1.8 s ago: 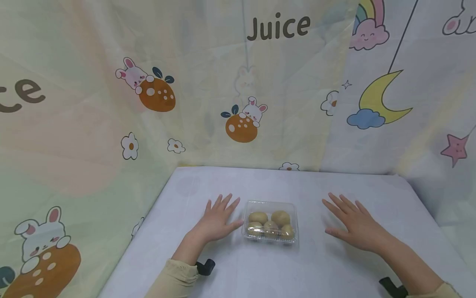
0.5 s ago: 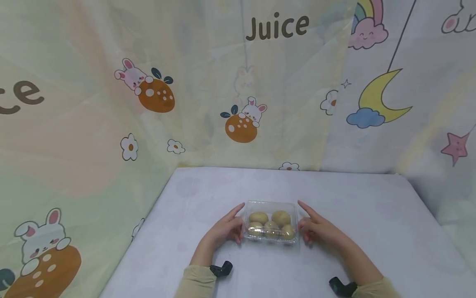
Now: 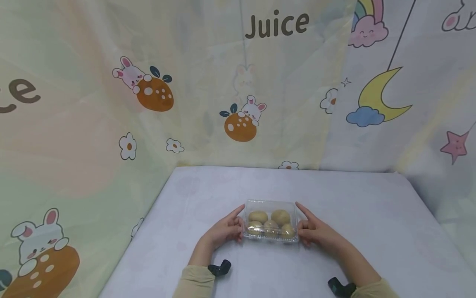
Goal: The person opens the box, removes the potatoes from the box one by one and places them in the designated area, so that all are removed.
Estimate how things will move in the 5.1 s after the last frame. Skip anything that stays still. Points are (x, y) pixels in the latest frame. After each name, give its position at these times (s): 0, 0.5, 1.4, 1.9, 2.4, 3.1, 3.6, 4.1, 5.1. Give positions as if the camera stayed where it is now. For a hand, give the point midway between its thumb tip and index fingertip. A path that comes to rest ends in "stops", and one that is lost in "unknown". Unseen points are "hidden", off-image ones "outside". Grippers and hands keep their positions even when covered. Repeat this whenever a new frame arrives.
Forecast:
left hand: (245, 219) (246, 219) (246, 211) (246, 210) stops
right hand: (299, 218) (299, 219) (299, 219) (300, 221) (298, 221) (298, 218) (297, 220) (297, 202) (296, 184)

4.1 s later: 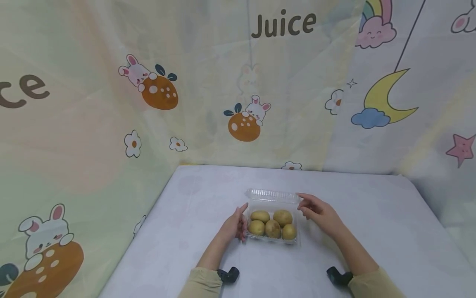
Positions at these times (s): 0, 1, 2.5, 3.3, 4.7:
right hand: (301, 203) (300, 185) (299, 187) (301, 189) (272, 226)

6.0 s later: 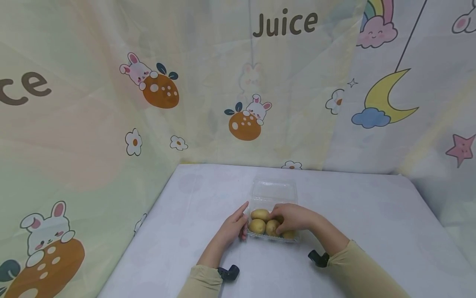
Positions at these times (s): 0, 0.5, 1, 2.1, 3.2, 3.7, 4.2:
brownish potato: (273, 228) (273, 227) (274, 225) (307, 202) (319, 206) stops
right hand: (273, 230) (273, 229) (273, 227) (308, 203) (321, 204) stops

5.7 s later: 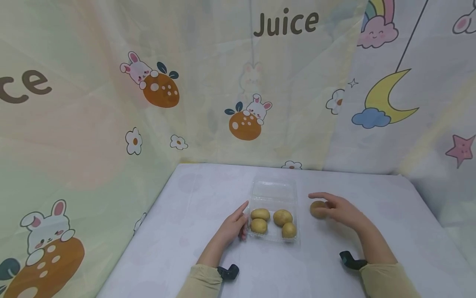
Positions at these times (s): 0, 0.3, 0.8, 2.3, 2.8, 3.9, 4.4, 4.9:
oval yellow potato: (289, 230) (289, 230) (289, 230) (290, 216) (292, 213) (320, 201) (336, 203) (337, 208)
right hand: (314, 205) (299, 219) (292, 230) (293, 217) (297, 214) (324, 202) (341, 204) (340, 208)

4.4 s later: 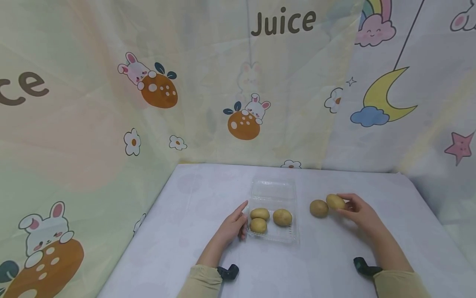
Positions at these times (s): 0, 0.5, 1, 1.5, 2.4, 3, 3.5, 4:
right hand: (340, 203) (339, 207) (337, 208) (337, 209) (333, 204) (298, 210) (288, 213) (283, 220)

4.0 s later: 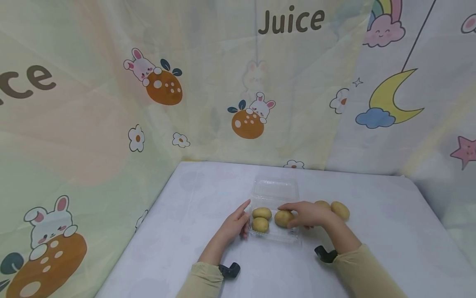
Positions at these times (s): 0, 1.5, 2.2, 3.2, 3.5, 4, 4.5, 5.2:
plump yellow potato: (284, 219) (300, 209) (323, 221) (328, 227) stops
right hand: (285, 220) (299, 209) (326, 221) (331, 227) (332, 226) (331, 225) (331, 225) (330, 218)

